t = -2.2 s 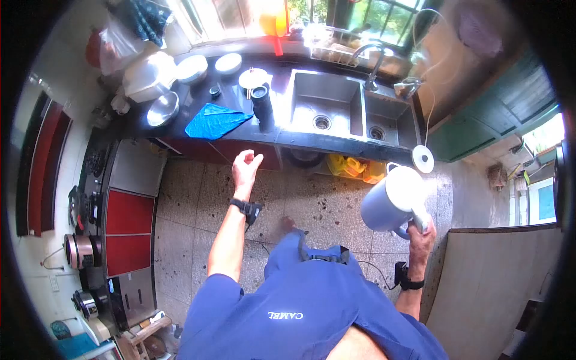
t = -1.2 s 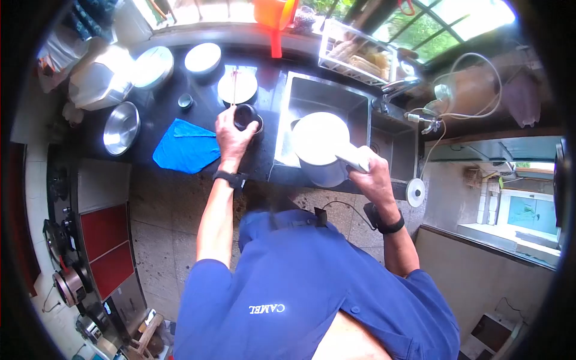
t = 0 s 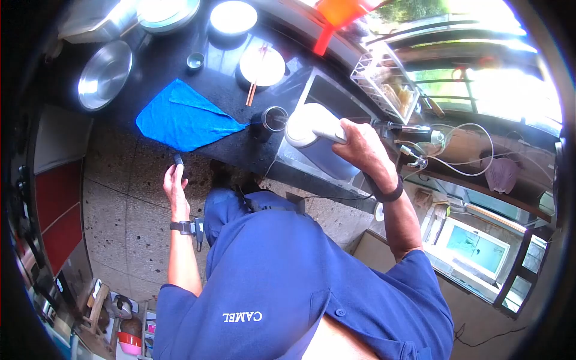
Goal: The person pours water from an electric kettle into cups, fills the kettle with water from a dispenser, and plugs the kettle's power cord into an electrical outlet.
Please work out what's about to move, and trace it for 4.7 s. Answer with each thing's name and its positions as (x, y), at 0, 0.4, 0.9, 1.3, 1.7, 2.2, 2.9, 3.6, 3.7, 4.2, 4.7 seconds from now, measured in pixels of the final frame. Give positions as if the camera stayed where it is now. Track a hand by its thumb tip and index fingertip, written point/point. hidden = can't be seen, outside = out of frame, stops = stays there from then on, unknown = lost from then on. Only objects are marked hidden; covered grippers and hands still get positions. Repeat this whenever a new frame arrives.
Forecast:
light blue electric kettle with white lid: (322, 139) (319, 138) (316, 138) (314, 137) (313, 136) (313, 135) (312, 136) (314, 141) (322, 144) (347, 173) (364, 222)
round black thermos lid: (178, 162) (176, 165) (173, 165) (170, 165) (170, 166) (168, 166) (167, 166) (190, 138) (198, 133) (223, 95) (224, 98)
left hand: (179, 163)/(177, 162) (175, 165)/(174, 163) (172, 165)/(171, 164) (170, 166)/(168, 164) (169, 167)/(168, 166) (168, 167)/(167, 166) (166, 167)/(166, 165) (188, 140)/(186, 134) (190, 129)/(197, 128) (220, 82)/(222, 91) (215, 109)/(210, 109)
right hand: (338, 142)/(342, 131) (335, 139)/(339, 128) (331, 136)/(336, 126) (329, 135)/(334, 124) (330, 131)/(333, 123) (328, 133)/(333, 123) (325, 132)/(330, 122) (342, 158)/(344, 148) (347, 167)/(349, 158) (359, 206)/(360, 197) (370, 256)/(358, 246)

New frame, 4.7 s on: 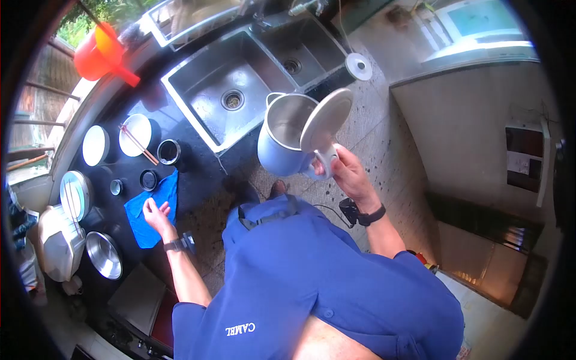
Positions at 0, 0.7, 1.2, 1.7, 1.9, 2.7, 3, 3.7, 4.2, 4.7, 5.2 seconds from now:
light blue electric kettle with white lid: (292, 133) (403, 179) (423, 228) (391, 307) (388, 311) (395, 322) (398, 324) (406, 327) (409, 324) stops
left hand: (149, 197)/(151, 196) (227, 213)/(224, 212) (272, 184)/(271, 180) (331, 183)/(325, 185) (332, 201)/(328, 195) (374, 221)/(374, 219) (400, 228)/(400, 227) (396, 247)/(397, 245) (408, 257)/(405, 256) (419, 257)/(417, 257) (430, 297)/(431, 295)
right hand: (337, 156)/(320, 156) (435, 201)/(419, 194) (421, 244)/(414, 243) (386, 316)/(378, 314) (383, 320)/(377, 317) (391, 328)/(387, 325) (393, 331)/(391, 328) (399, 337)/(399, 332) (402, 335)/(402, 330) (410, 335)/(410, 329) (407, 336)/(407, 329)

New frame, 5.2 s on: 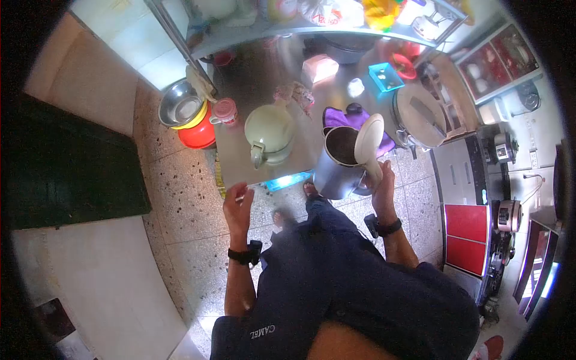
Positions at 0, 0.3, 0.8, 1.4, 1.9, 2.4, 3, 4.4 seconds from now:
light blue electric kettle with white lid: (343, 160) (342, 135) (339, 115) (345, 111) (348, 113) (348, 116) (346, 113) (336, 105)
left hand: (251, 190)/(244, 183) (279, 136)/(255, 116) (282, 126)/(260, 104) (282, 126)/(268, 106) (283, 126)/(271, 110) (284, 125)/(277, 97) (285, 120)/(278, 99) (281, 119)/(273, 99)
right hand: (388, 159)/(368, 161) (384, 132)/(367, 141) (374, 108)/(362, 116) (377, 104)/(368, 113) (379, 105)/(372, 116) (380, 107)/(373, 121) (374, 107)/(371, 120) (369, 101)/(359, 107)

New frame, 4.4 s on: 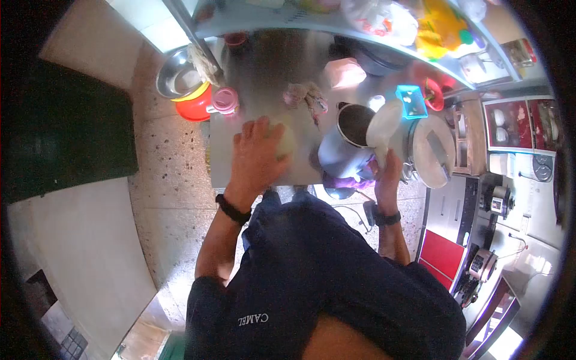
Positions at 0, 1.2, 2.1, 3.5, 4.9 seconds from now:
light blue electric kettle with white lid: (351, 140) (378, 182) (417, 193) (389, 195) (276, 294)
pink and white mug: (225, 103) (226, 137) (325, 173) (324, 168) (266, 351)
left hand: (285, 152)/(281, 125) (231, 123)/(229, 114) (331, 167)/(324, 152) (232, 172)/(230, 173) (273, 335)/(272, 331)
right hand: (390, 150)/(376, 150) (418, 211)/(404, 204) (443, 210)/(430, 206) (427, 212)/(417, 208) (293, 290)/(297, 286)

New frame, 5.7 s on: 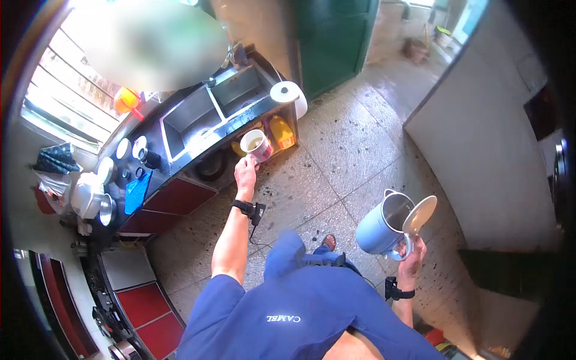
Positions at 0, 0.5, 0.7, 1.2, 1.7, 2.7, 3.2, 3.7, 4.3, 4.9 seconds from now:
light blue electric kettle with white lid: (387, 223) (345, 129) (332, 113) (304, 75) (287, 70) (285, 77) (284, 78) (288, 81) (287, 82) (281, 75)
pink and white mug: (256, 146) (242, 85) (241, 77) (251, 62) (267, 72) (267, 82) (268, 84) (270, 88) (270, 89) (266, 86)
left hand: (250, 154)/(255, 159) (240, 100)/(242, 104) (241, 94)/(242, 95) (256, 82)/(252, 88) (274, 92)/(271, 94) (275, 100)/(271, 101) (276, 102)/(272, 103) (278, 105)/(274, 106) (277, 106)/(274, 105) (273, 103)/(272, 102)
right hand: (421, 234)/(409, 236) (379, 126)/(371, 134) (366, 108)/(358, 116) (322, 66)/(323, 74) (294, 58)/(305, 65) (283, 64)/(304, 71) (281, 65)/(302, 71) (284, 69)/(304, 75) (282, 70)/(302, 74) (276, 64)/(296, 68)

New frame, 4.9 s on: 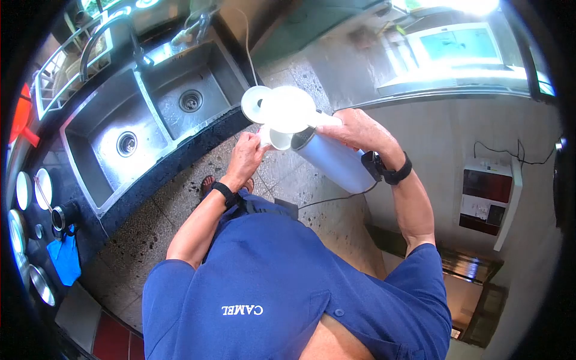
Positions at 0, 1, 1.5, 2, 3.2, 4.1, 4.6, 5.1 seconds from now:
light blue electric kettle with white lid: (324, 147) (321, 168) (322, 218) (311, 262) (257, 275) (285, 276) (340, 254) (407, 214)
pink and white mug: (277, 137) (204, 114) (173, 168) (132, 259) (71, 275) (92, 316) hidden hidden
left hand: (267, 145)/(262, 141) (207, 124)/(203, 124) (180, 156)/(176, 156) (133, 229)/(134, 232) (85, 258)/(87, 260) (222, 294)/(224, 290) (336, 264)/(328, 263) (401, 222)/(396, 222)
right hand: (321, 127)/(343, 137) (344, 180)/(342, 170) (340, 228)/(340, 222) (328, 268)/(327, 263) (278, 283)/(277, 279) (291, 296)/(297, 282) (327, 273)/(328, 265) (405, 235)/(405, 231)

